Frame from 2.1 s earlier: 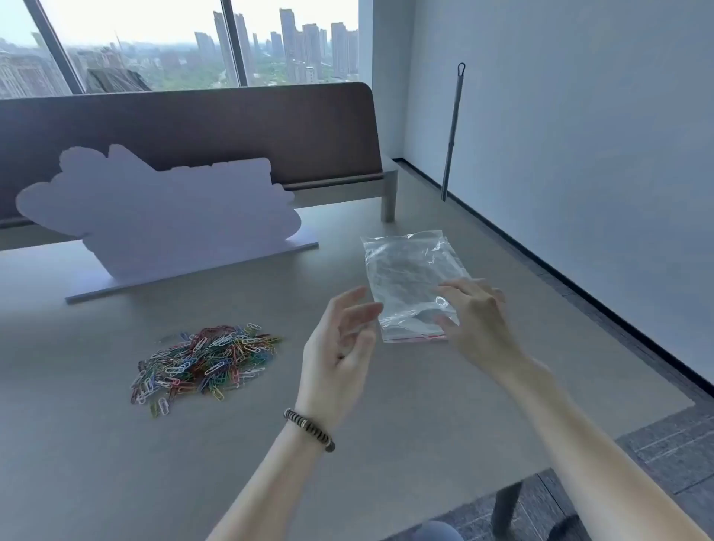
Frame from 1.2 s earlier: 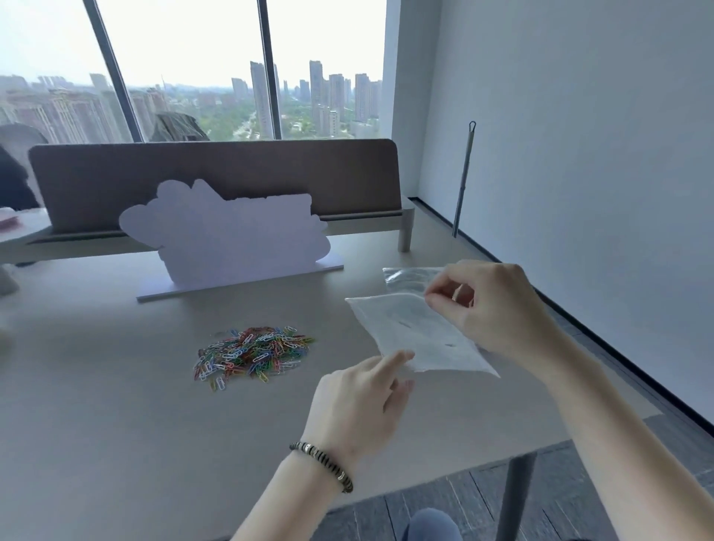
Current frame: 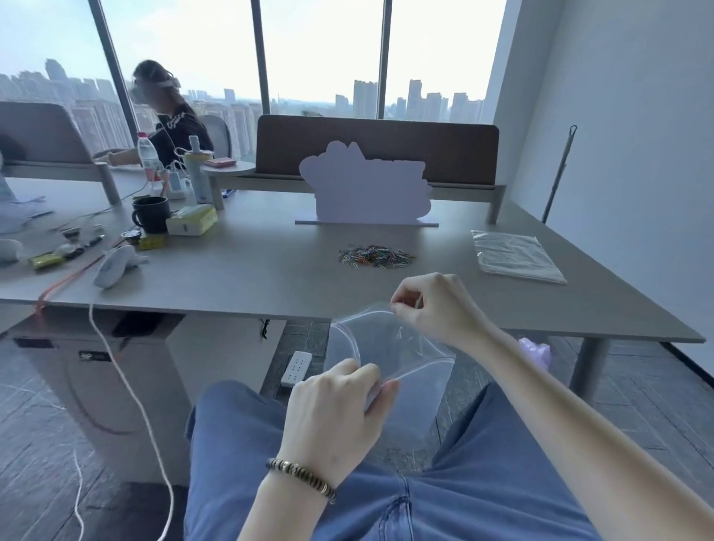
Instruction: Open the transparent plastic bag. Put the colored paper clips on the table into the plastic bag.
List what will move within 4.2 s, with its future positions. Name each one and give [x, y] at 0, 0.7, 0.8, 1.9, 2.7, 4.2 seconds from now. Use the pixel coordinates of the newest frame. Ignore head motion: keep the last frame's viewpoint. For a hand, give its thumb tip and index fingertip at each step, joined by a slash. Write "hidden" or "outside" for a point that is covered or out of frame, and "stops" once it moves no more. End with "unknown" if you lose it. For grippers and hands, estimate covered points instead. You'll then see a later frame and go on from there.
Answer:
transparent zip plastic bag: [396, 374] [372, 360] [370, 361] [380, 347] [381, 354] [367, 356]
pile of colored paper clips: [376, 257] [376, 257] [376, 257] [363, 255] [365, 272] [358, 266]
left hand: [394, 377]/[359, 402] [359, 359]/[339, 369] [359, 362]/[340, 369] [376, 349]/[358, 362] [372, 342]/[364, 351] [358, 346]/[348, 346]
right hand: [399, 305]/[396, 312] [388, 268]/[387, 272] [395, 261]/[395, 263] [373, 271]/[377, 265] [388, 292]/[384, 296] [374, 288]/[369, 294]

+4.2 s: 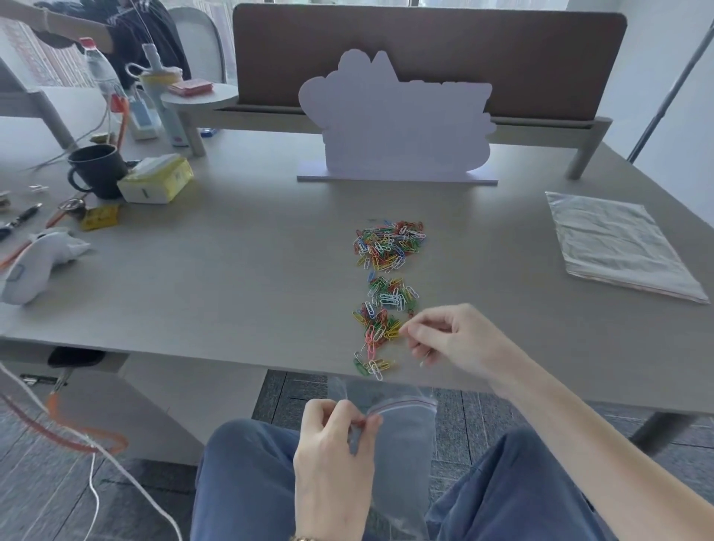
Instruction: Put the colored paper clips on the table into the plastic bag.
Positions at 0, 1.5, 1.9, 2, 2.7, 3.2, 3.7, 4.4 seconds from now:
transparent zip plastic bag: [396, 444] [380, 444] [378, 450] [379, 451] [370, 437] [363, 440] [364, 443] [357, 439]
pile of colored paper clips: [385, 286] [379, 287] [371, 295] [371, 295] [372, 283] [368, 292] [363, 292] [362, 290]
left hand: [382, 424]/[366, 433] [370, 416]/[355, 426] [366, 416]/[351, 426] [366, 417]/[351, 426] [359, 413]/[347, 426] [353, 411]/[338, 423] [353, 414]/[337, 423] [347, 412]/[332, 424]
right hand: [409, 331]/[401, 340] [395, 304]/[389, 300] [373, 352]/[363, 355] [370, 361]/[360, 364] [382, 286]/[376, 285] [377, 324]/[370, 325] [361, 357]/[352, 365] [357, 293]/[349, 294]

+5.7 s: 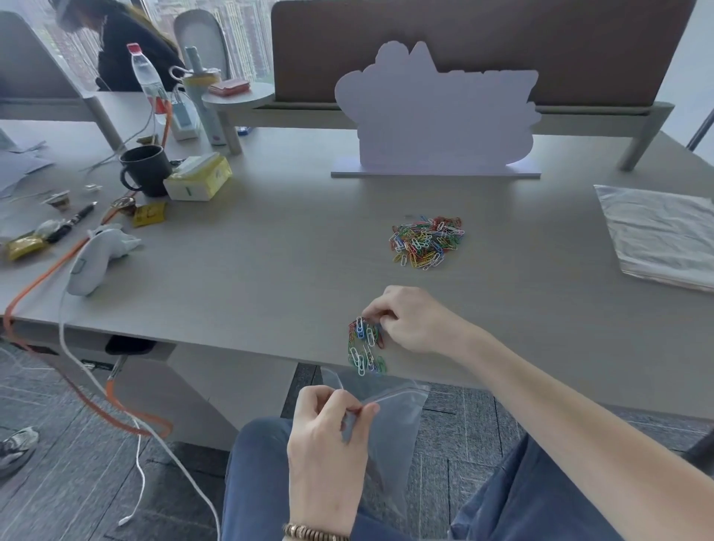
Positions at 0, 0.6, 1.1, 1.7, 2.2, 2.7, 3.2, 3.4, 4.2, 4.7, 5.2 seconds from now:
transparent zip plastic bag: [387, 433] [375, 433] [374, 432] [392, 429] [408, 426] [400, 417] [404, 421] [406, 422] [405, 427] [395, 429] [381, 428]
pile of colored paper clips: [405, 277] [420, 248] [423, 245] [424, 242] [418, 244] [402, 262] [385, 293] [385, 303] [381, 310] [378, 316] [375, 318]
left hand: [377, 410]/[365, 421] [364, 407]/[351, 418] [365, 408]/[350, 419] [387, 409]/[374, 422] [405, 405]/[388, 413] [393, 402]/[382, 410] [397, 407]/[387, 414] [400, 404]/[389, 413] [399, 403]/[386, 410] [389, 404]/[376, 412] [377, 401]/[363, 410]
right hand: [387, 313]/[363, 317] [389, 319]/[363, 323] [373, 349]/[348, 365] [449, 244]/[449, 236] [417, 213]/[435, 208] [385, 245]/[376, 248] [353, 270]/[342, 280] [358, 272]/[344, 291] [414, 327]/[404, 319] [418, 323]/[408, 325] [401, 337]/[388, 332]

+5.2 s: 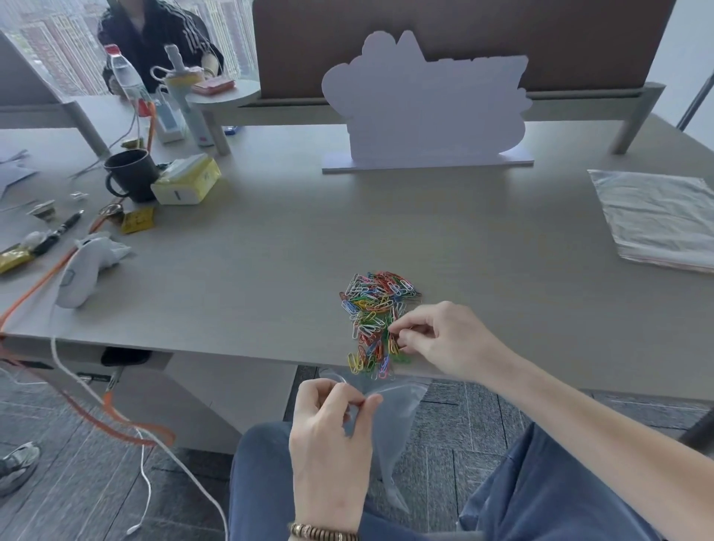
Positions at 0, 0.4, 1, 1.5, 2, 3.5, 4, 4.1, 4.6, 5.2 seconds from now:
transparent zip plastic bag: [386, 428] [380, 426] [375, 425] [367, 426] [366, 424] [363, 421] [360, 423] stops
pile of colored paper clips: [375, 316] [373, 313] [371, 313] [374, 305] [364, 313] [360, 316] [352, 318] stops
left hand: [381, 401]/[367, 411] [374, 400]/[360, 409] [367, 397]/[356, 408] [360, 398]/[348, 408] [359, 395]/[347, 404] [358, 395]/[345, 405] [353, 394]/[340, 403] stops
right hand: [402, 335]/[388, 330] [396, 337]/[387, 345] [381, 349]/[370, 354] [424, 279]/[413, 277] [390, 335]/[371, 334] [401, 292]/[388, 292] [376, 346]/[363, 352] [381, 335]/[370, 343] [389, 309]/[375, 312] [397, 304]/[382, 308]

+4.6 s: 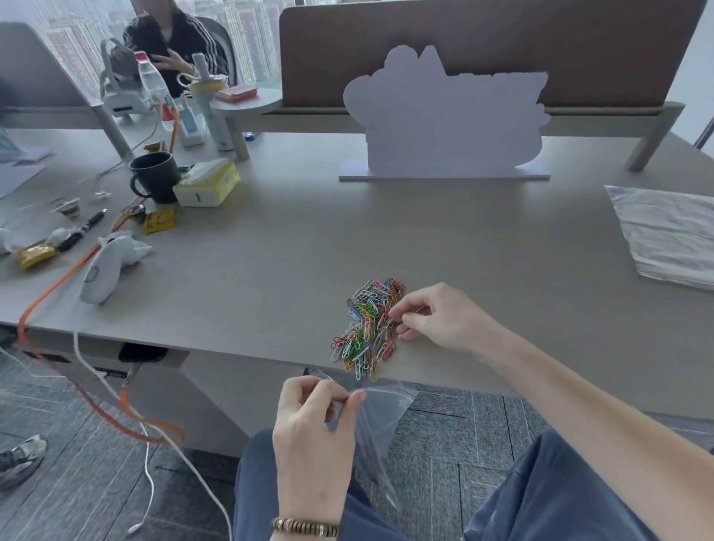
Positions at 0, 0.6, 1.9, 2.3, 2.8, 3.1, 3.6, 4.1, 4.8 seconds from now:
transparent zip plastic bag: [371, 431] [373, 432] [366, 431] [360, 429] [354, 428] [352, 428] [346, 427] [343, 427] [332, 426]
pile of colored paper clips: [367, 323] [367, 322] [359, 323] [356, 323] [352, 320] [353, 323] [346, 326] [341, 326] [329, 330]
left hand: [364, 398]/[352, 408] [366, 397]/[354, 407] [358, 396]/[346, 406] [350, 396]/[339, 406] [345, 393]/[331, 402] [343, 394]/[330, 404] [339, 392]/[326, 403] [334, 393]/[322, 404] [322, 391]/[309, 399]
right hand: [406, 317]/[392, 319] [415, 312]/[399, 316] [405, 312]/[389, 313] [387, 315]/[373, 316] [372, 341]/[358, 348] [409, 276]/[395, 277] [379, 319]/[361, 321] [386, 302]/[375, 306] [354, 340]/[335, 343]

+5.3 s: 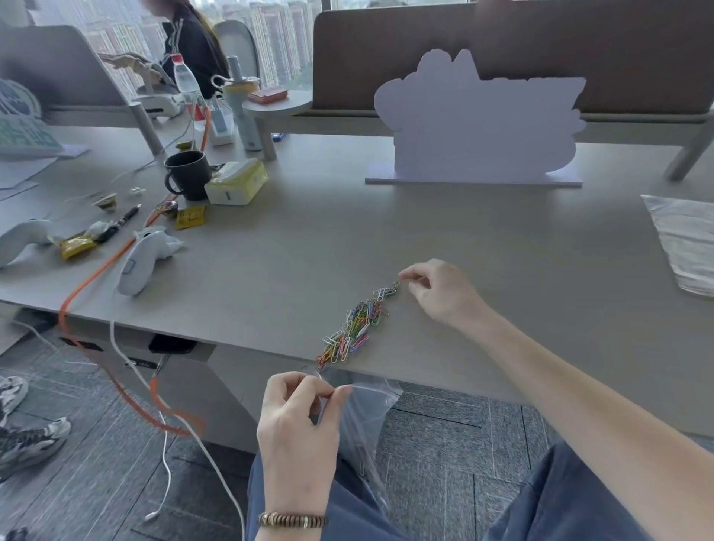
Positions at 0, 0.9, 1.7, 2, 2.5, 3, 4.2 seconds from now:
transparent zip plastic bag: [357, 428] [346, 425] [343, 426] [341, 427] [328, 426] [328, 426] [310, 422]
pile of colored paper clips: [356, 326] [343, 336] [326, 346] [328, 341] [322, 347] [304, 348] hidden
left hand: [349, 394]/[338, 404] [337, 389]/[325, 397] [332, 390]/[320, 397] [331, 392]/[319, 400] [317, 389]/[304, 398] [317, 387]/[304, 396] [295, 384]/[283, 396]
right hand: [413, 282]/[400, 278] [389, 308]/[377, 311] [358, 347]/[342, 348] [388, 306]/[374, 311] [357, 318]/[339, 321] [367, 304]/[351, 306] [322, 338]/[295, 345]

